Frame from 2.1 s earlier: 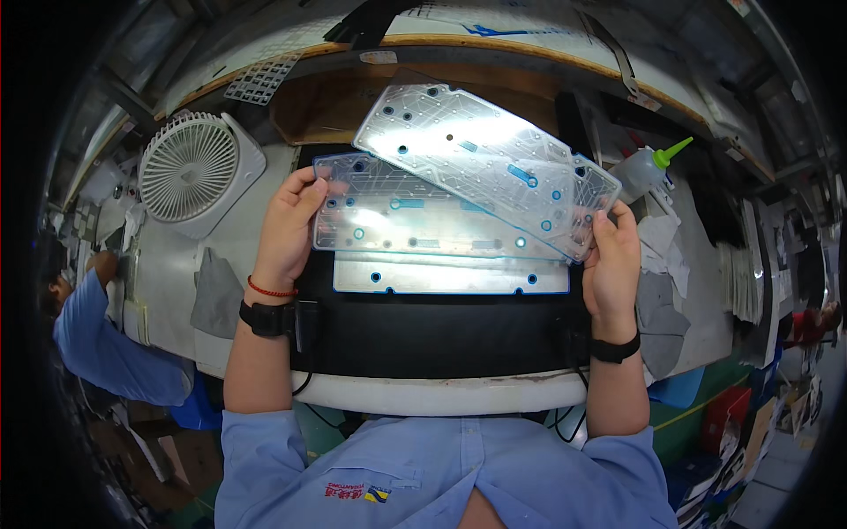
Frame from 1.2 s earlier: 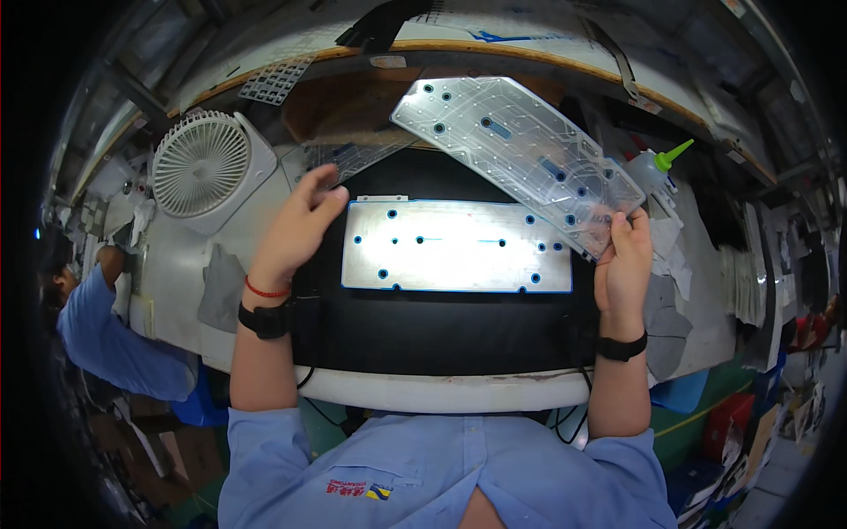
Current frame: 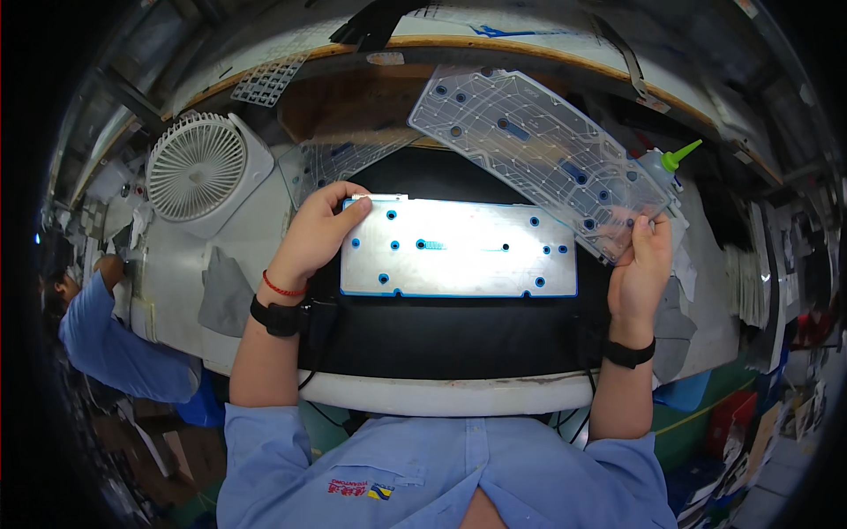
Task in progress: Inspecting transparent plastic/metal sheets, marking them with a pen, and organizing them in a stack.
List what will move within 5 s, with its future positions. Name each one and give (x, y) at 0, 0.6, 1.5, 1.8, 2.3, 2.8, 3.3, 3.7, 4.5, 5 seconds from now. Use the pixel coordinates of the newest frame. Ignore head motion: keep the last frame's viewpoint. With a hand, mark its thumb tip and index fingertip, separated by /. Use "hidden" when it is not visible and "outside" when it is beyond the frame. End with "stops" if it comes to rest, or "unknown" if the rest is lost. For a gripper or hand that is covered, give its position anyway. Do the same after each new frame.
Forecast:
transparent circuit sheet: (355, 152) (355, 152) (355, 152) (355, 152) (355, 152) (355, 152) (380, 146) (373, 141) (502, 242) (463, 248)
transparent circuit sheet: (545, 152) (556, 153) (549, 183) (510, 217) (467, 231) hidden hidden hidden hidden hidden
thin stack of blue-edged sheets: (459, 247) (460, 257) (472, 338) (468, 354) (469, 369) (447, 253) (451, 250) (456, 251) (456, 251) hidden
left hand: (370, 203)/(372, 202) (364, 217)/(356, 196) (352, 356)/(356, 349) (363, 370)/(356, 357) (377, 365)/(378, 352) (363, 247)/(366, 222) (312, 160)/(289, 155) (279, 200)/(281, 181) (384, 289)/(389, 258) (345, 273)/(357, 236)
right hand: (643, 217)/(635, 203) (657, 219)/(651, 207) (622, 218)/(635, 183) (591, 234)/(596, 199) (564, 257)/(575, 215) (598, 210)/(578, 196) (556, 236)/(569, 203) (578, 220)/(582, 193) (595, 236)/(589, 209) (584, 219)/(585, 201)

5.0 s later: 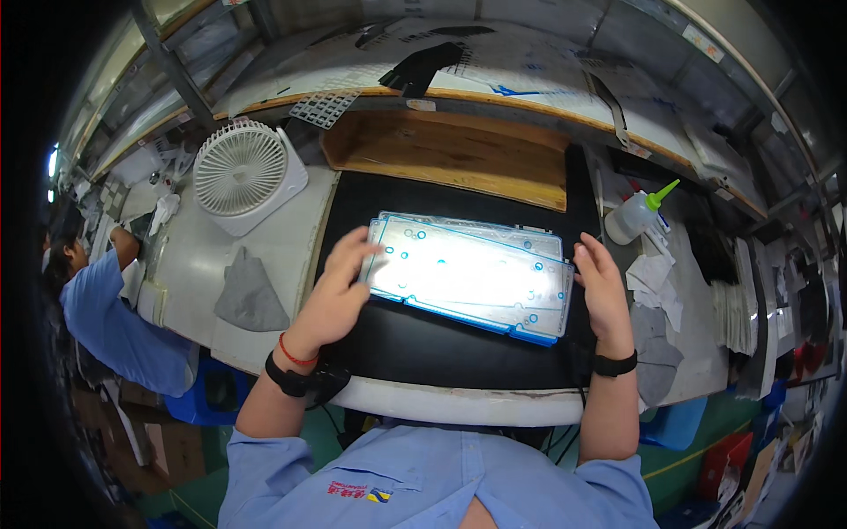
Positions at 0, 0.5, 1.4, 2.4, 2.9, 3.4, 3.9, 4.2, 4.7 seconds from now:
thick stack of blue-edged sheets: (467, 298) (466, 279) (481, 254) (477, 259) (474, 268) (474, 275) (467, 257) (463, 263) (469, 293)
left hand: (365, 282)/(378, 252) (396, 240)/(400, 248) (364, 238)/(375, 214) (366, 235)/(374, 221) (379, 237)/(387, 217) (373, 224)/(391, 214) (402, 235)/(391, 209) (398, 219)/(398, 228) (371, 221)/(361, 199)
right hand: (576, 252)/(578, 238) (552, 264)/(566, 242) (570, 282)/(583, 226) (532, 283)/(579, 221) (567, 254)/(562, 225) (538, 277)/(550, 240) (522, 259)/(544, 218) (538, 247)/(575, 199) unknown

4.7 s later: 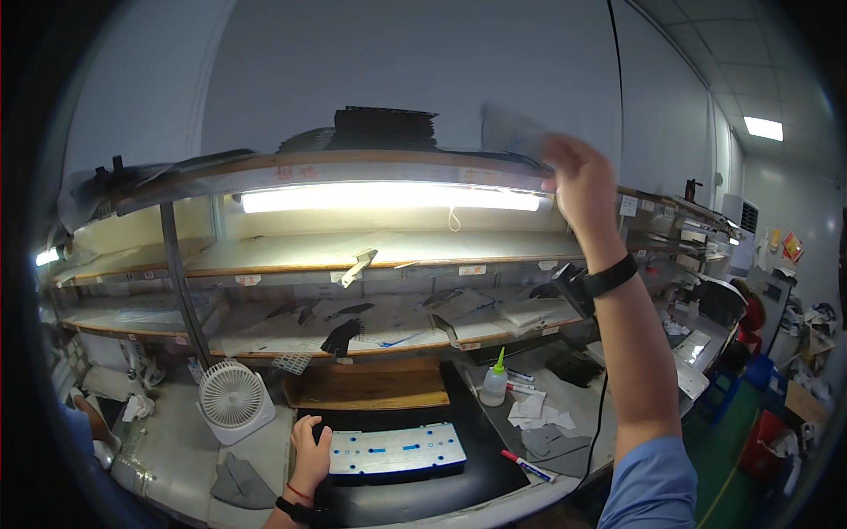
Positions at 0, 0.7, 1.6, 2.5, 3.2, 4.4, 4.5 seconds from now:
transparent circuit sheet: (523, 138) (440, 370) (391, 432) (395, 437) (396, 436) (383, 429) (381, 429)
left hand: (327, 433)/(317, 421) (289, 415)/(358, 408) (323, 431)/(333, 427) (324, 438)/(329, 435) (325, 437)/(329, 434) (316, 433)/(317, 428) (314, 433)/(316, 427)
right hand: (552, 147)/(549, 145) (576, 368)/(537, 360) (457, 415)/(452, 407) (457, 417)/(451, 413) (456, 417)/(452, 413) (447, 435)/(452, 411) (450, 434)/(453, 411)

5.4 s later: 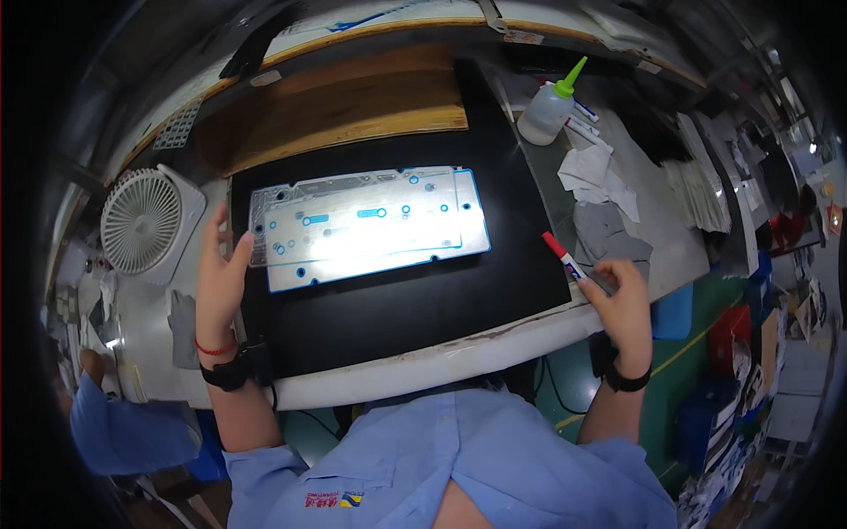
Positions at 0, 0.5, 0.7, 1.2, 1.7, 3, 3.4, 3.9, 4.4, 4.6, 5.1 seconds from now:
thick stack of blue-edged sheets: (379, 245) (379, 245) (379, 245) (379, 245) (379, 245) (379, 245) (379, 245) (379, 245) (379, 245) (360, 233) (361, 232)
transparent circuit sheet: (355, 217) (355, 217) (355, 217) (355, 217) (355, 217) (374, 246) (289, 326) (317, 353) (382, 236) (377, 239) hidden
red and white marker: (566, 259) (502, 320) (479, 316) (511, 254) (504, 253) (556, 189) stops
red marker cap: (552, 243) (444, 334) (425, 351) (388, 318) (398, 325) (549, 159) stops
left hand: (244, 236)/(231, 208) (427, 354)/(426, 302) (445, 356)/(436, 339) (390, 301)/(393, 333) (410, 321)/(420, 310) (317, 285)/(322, 270) (251, 314)/(236, 297) (283, 288)/(276, 253) (249, 261)/(249, 237) (260, 243)/(277, 234) (281, 230)/(300, 234)
right hand: (586, 279)/(598, 267) (513, 324)/(521, 307) (483, 313)/(486, 298) (526, 250)/(535, 247) (507, 243)/(519, 240) (578, 246)/(598, 216) (469, 363)/(459, 263) (415, 319)/(403, 274) (474, 209)/(497, 148) (464, 222)/(484, 168) (456, 222)/(476, 172)

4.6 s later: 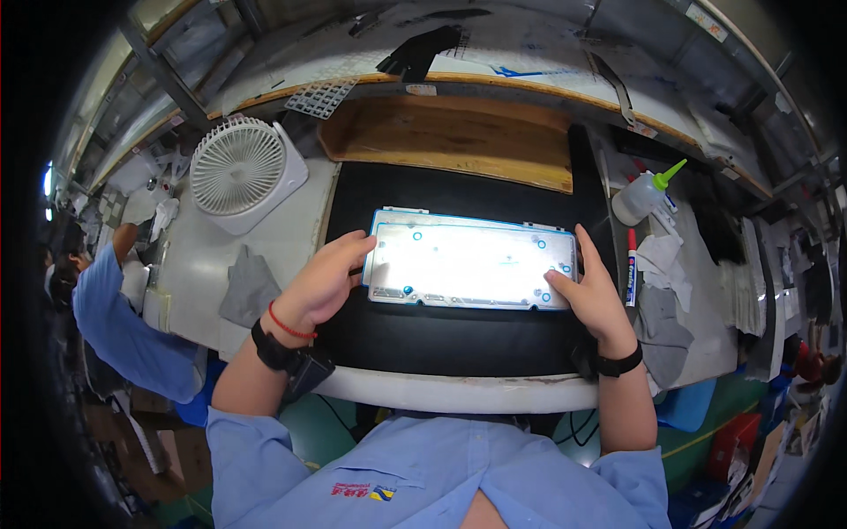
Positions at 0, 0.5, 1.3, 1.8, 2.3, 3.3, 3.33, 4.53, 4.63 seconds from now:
thick stack of blue-edged sheets: (471, 259) (468, 258) (468, 262) (482, 245) (461, 240) (460, 289) stops
long yellow paper strip: hidden hidden hidden hidden hidden (391, 363) (391, 363) (374, 461) (385, 484)
left hand: (364, 234)/(375, 231) (391, 231)/(401, 239) (393, 238)/(385, 228) (395, 274)/(373, 225) (375, 220)/(379, 214) (412, 398)/(417, 393) (410, 390)/(414, 384) (362, 433)/(367, 431) (376, 446)/(381, 447)
right hand: (551, 275)/(577, 232) (543, 273)/(569, 234) (542, 276)/(568, 233) (541, 277)/(563, 231) (523, 264)/(551, 231) (460, 415)/(463, 396) (456, 405)/(461, 384) (419, 437)/(411, 410) (423, 443)/(412, 418)

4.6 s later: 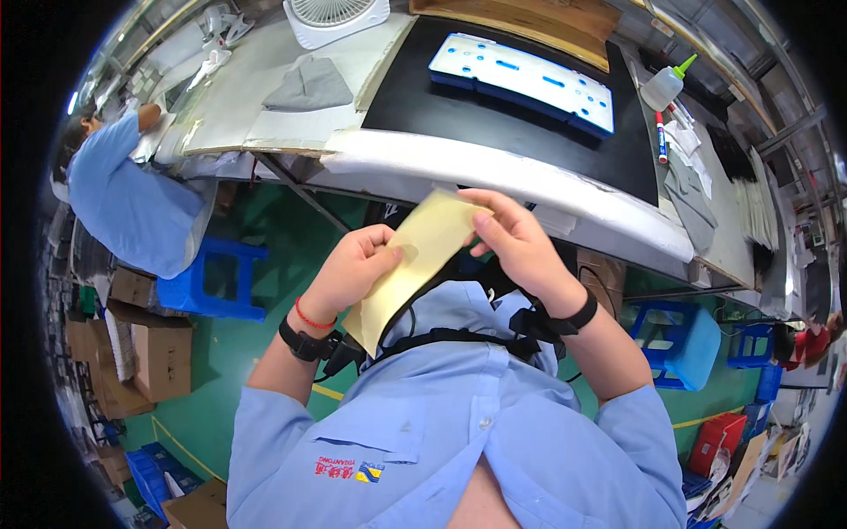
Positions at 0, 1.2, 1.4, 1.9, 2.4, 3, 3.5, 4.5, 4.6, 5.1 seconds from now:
long yellow paper strip: (413, 264) (500, 245) (499, 246) (485, 243) (445, 251) hidden hidden hidden hidden hidden
small yellow paper piece: hidden hidden hidden hidden (494, 269) (514, 248) (449, 226) (563, 105) stops
blue and black pen: hidden hidden hidden hidden hidden hidden hidden (641, 72) (623, 63) (612, 81)
left hand: (400, 250)/(405, 254) (497, 249)/(487, 264) (497, 252)/(486, 267) (487, 239)/(478, 259) (460, 226)/(459, 244) (356, 173)/(352, 159) (440, 217)/(447, 209) (541, 153)/(559, 107) (540, 159)/(564, 114) (548, 142)/(563, 119)
right hand: (471, 219)/(456, 205) (516, 252)/(510, 245) (507, 253)/(509, 253) (506, 254)/(500, 242) (515, 274)/(515, 269) (522, 240)/(518, 233) (536, 215)/(540, 201) (677, 81)/(660, 75) (652, 56)/(616, 56) (575, 70)/(585, 89)

